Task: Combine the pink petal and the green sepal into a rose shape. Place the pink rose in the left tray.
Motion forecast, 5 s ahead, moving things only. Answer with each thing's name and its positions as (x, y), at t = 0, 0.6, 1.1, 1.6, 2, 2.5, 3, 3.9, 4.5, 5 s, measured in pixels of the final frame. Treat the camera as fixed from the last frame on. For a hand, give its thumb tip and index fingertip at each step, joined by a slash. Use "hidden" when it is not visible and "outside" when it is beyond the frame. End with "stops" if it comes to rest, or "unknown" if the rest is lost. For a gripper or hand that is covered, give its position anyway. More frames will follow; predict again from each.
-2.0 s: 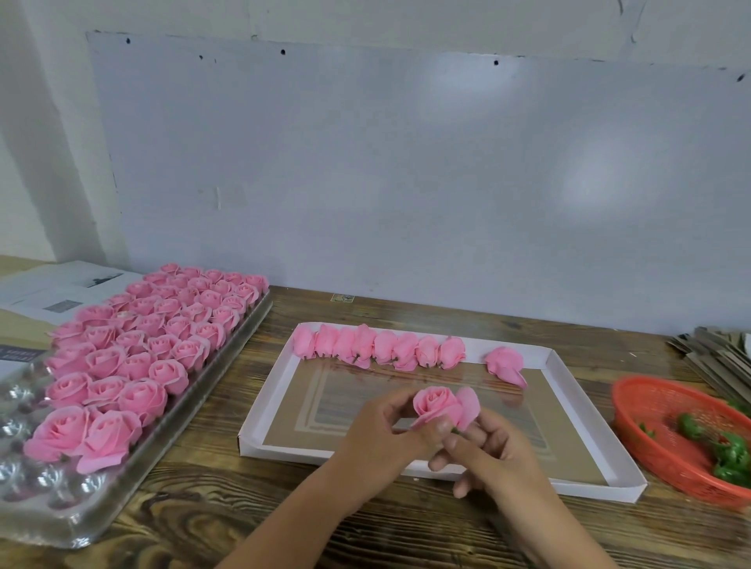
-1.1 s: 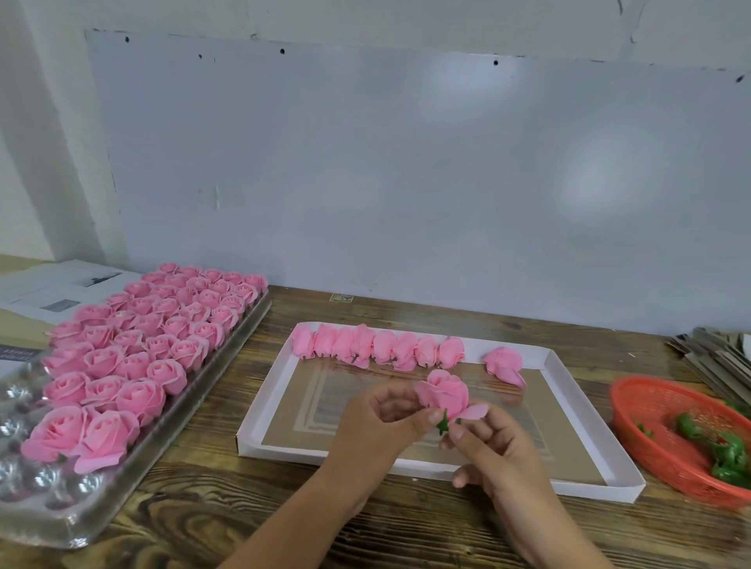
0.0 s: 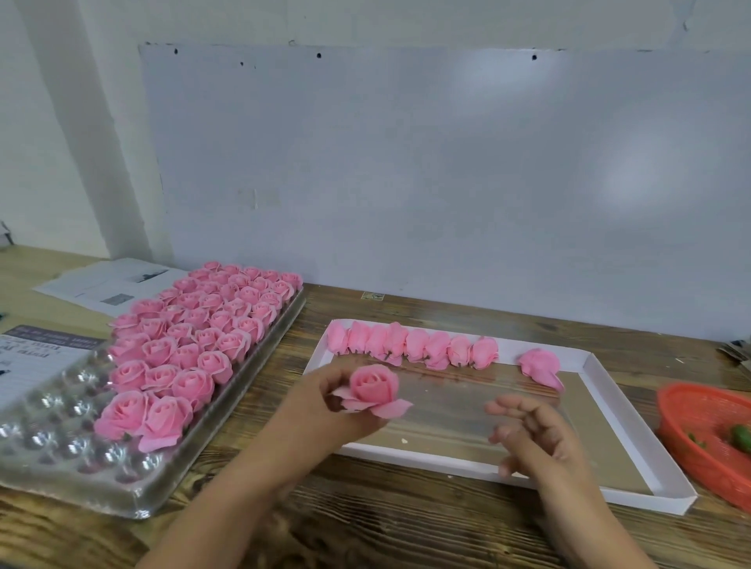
pink rose with green sepal: (373, 391) (33, 335) (100, 333) (100, 341) stops
pink petal rosebud: (485, 352) (485, 352) (485, 352) (485, 352) (485, 352) (485, 352) (485, 352) (481, 352) (488, 351) (479, 389)
left hand: (399, 420)/(389, 380) (68, 352)/(53, 342) (116, 350)/(102, 341) (104, 367)/(100, 356) (104, 366)/(92, 363) (98, 374)/(91, 363) (133, 283)/(150, 253) (421, 489)/(424, 491) (422, 486)/(425, 488) (445, 418)/(444, 451)
right hand: (496, 437)/(494, 407) (494, 437)/(490, 409) (498, 436)/(493, 408) (498, 438)/(492, 409) (496, 436)/(490, 409) (496, 436)/(490, 409) (497, 435)/(489, 411) (481, 357)/(483, 370) (487, 358)/(491, 365) (488, 395)/(480, 393)

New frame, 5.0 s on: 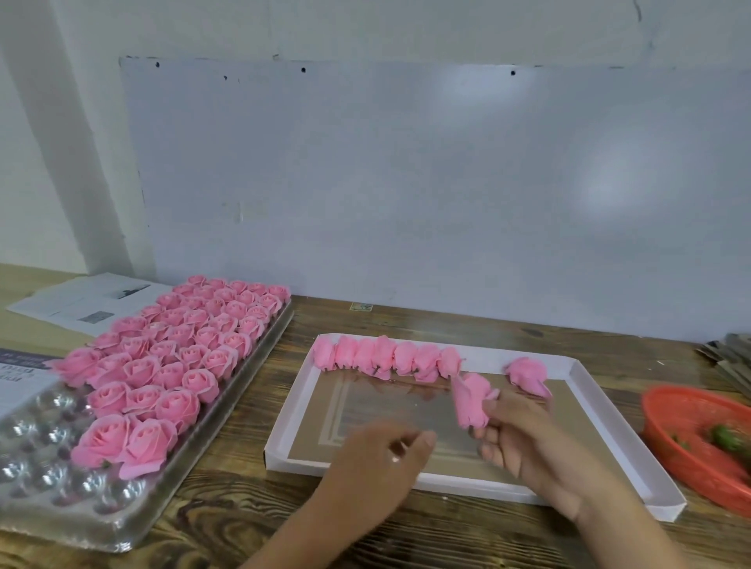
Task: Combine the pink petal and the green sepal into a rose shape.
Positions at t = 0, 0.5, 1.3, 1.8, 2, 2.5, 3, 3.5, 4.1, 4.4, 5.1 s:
pink petal rosebud: (472, 400) (453, 407) (432, 426) (422, 427) (421, 432) (425, 438) (431, 442) (426, 436) stops
left hand: (438, 431)/(438, 465) (466, 426)/(455, 398) (472, 442)/(463, 415) (465, 424)/(465, 429) (458, 416)/(466, 427) (459, 404)/(447, 422) (423, 396)/(428, 421) (402, 392)/(405, 427) (401, 393)/(405, 429) stops
right hand: (480, 406)/(472, 404) (463, 421)/(444, 401) (440, 441)/(404, 415) (430, 443)/(398, 429) (432, 444)/(400, 439) (428, 443)/(396, 454) (423, 427)/(404, 435) (411, 440)/(406, 424) (420, 435)/(413, 426) (410, 461)/(406, 420) (412, 446)/(404, 429)

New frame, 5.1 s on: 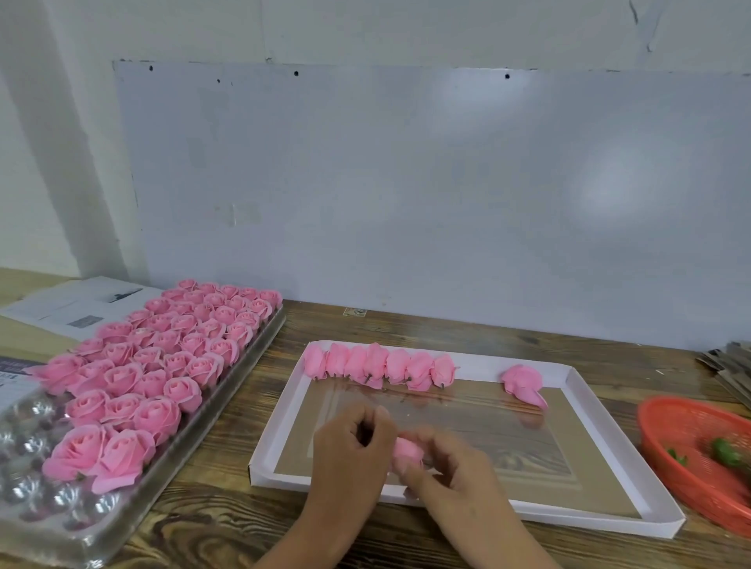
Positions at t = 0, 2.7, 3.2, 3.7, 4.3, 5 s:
pink petal rosebud: (406, 453) (388, 444) (389, 445) (387, 444) (388, 445) (386, 437)
green sepal: hidden hidden hidden (704, 452) (689, 454) (615, 411)
left hand: (382, 408)/(388, 442) (398, 401)/(413, 439) (398, 394)/(410, 438) (398, 403)/(412, 438) (400, 404)/(413, 439) (379, 390)/(398, 429)
right hand: (395, 460)/(387, 442) (713, 485)/(710, 483) (699, 472)/(707, 472) (710, 462)/(712, 466) (685, 445)/(697, 456) (602, 402)/(606, 418)

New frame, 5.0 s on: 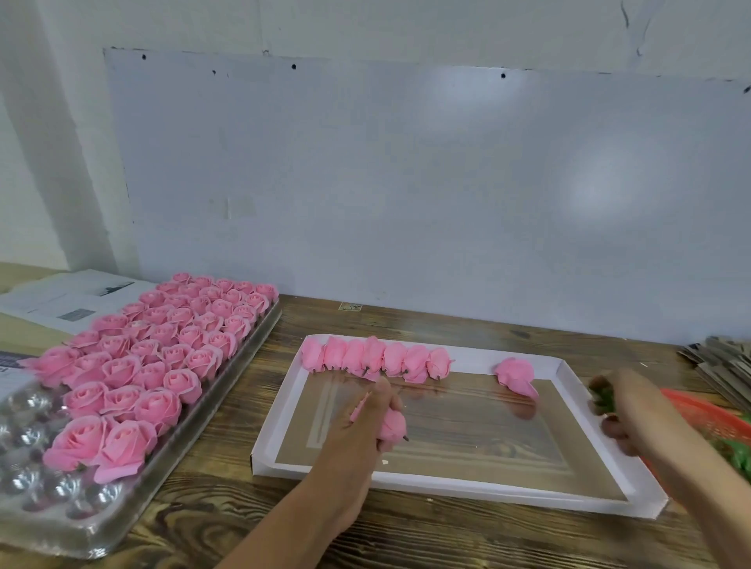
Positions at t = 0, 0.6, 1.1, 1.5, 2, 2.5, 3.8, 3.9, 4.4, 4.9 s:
pink petal rosebud: (388, 425) (392, 419) (393, 431) (390, 435) (390, 437) (413, 417) (428, 424) (426, 427) (423, 435) (417, 436)
green sepal: (604, 399) (457, 410) (414, 429) (407, 428) (404, 433) (435, 411) (449, 438) (446, 442) (445, 447) (437, 448)
left hand: (381, 379)/(400, 417) (387, 385)/(399, 406) (400, 390)/(406, 413) (396, 390)/(400, 427) (394, 387)/(402, 423) (431, 410)/(421, 397) (449, 476)/(429, 381) (440, 463)/(433, 387) (430, 448)/(435, 404) (425, 441)/(428, 423)
right hand: (592, 391)/(595, 406) (439, 426)/(443, 397) (398, 454)/(410, 409) (406, 450)/(407, 408) (398, 452)/(402, 414) (429, 432)/(434, 401) (447, 424)/(429, 413) (444, 427)/(424, 414) (440, 433)/(423, 422) (435, 441)/(418, 420)

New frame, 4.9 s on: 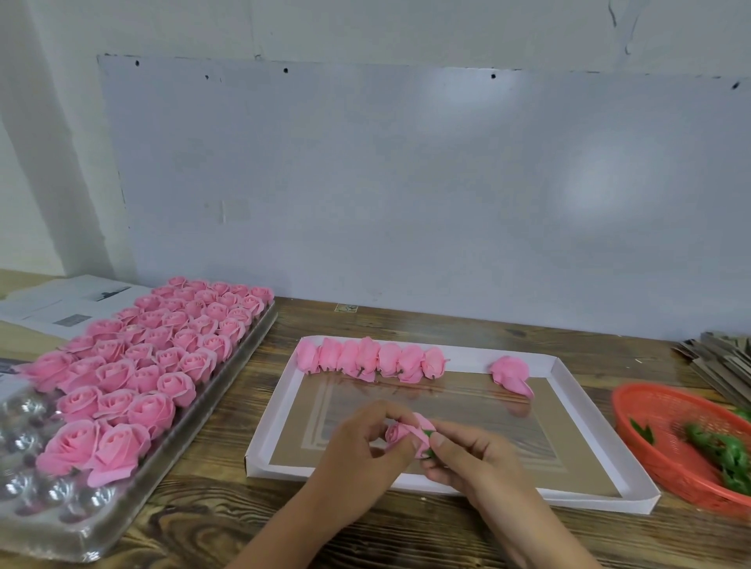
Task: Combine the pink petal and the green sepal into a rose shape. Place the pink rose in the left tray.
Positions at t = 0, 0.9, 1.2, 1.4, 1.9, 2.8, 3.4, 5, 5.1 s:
pink petal rosebud: (410, 435) (410, 447) (402, 447) (401, 457) (401, 453) (405, 444) (398, 457) hidden hidden
left hand: (416, 440)/(421, 422) (454, 472)/(443, 464) (436, 454)/(448, 437) (439, 466)/(456, 441) (417, 413)/(427, 415) (442, 452)/(444, 423) (430, 436)/(441, 433) unknown
right hand: (427, 440)/(410, 419) (404, 493)/(393, 468) (420, 490)/(389, 468) (415, 490)/(388, 458) (400, 473)/(390, 441) (401, 468)/(387, 446) (399, 469)/(383, 448) (424, 464)/(411, 422) (424, 464)/(410, 422)

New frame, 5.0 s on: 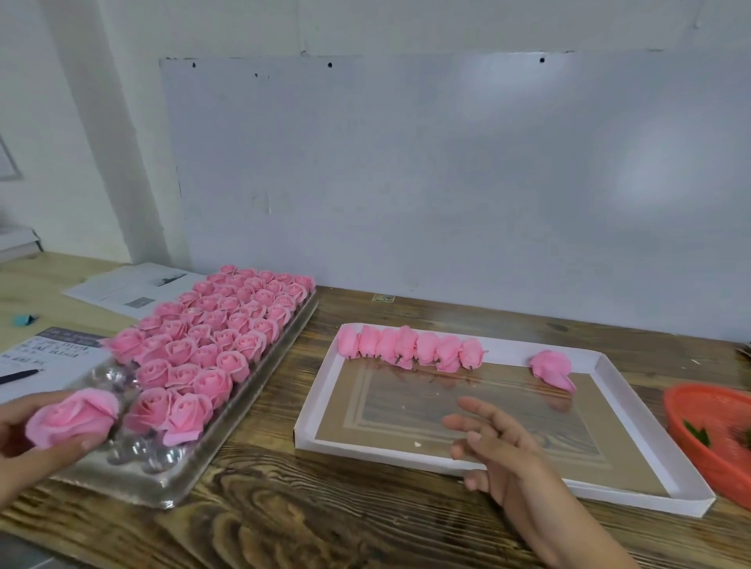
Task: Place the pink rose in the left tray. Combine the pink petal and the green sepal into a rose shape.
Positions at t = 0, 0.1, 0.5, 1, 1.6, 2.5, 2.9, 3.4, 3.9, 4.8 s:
pink petal rosebud: hidden hidden (149, 433) (161, 442) stops
pink petal rosebud: (471, 353) (471, 353) (471, 353) (471, 353) (471, 353) (471, 353) (471, 353) (469, 351) (471, 350) (471, 374)
right hand: (464, 447)/(450, 408) (463, 447)/(449, 408) (463, 448)/(450, 407) (463, 452)/(450, 408) (463, 451)/(449, 408) (463, 449)/(448, 413) (472, 454)/(455, 432) (469, 356)/(487, 367) (469, 358)/(483, 362) (475, 403)/(447, 385)

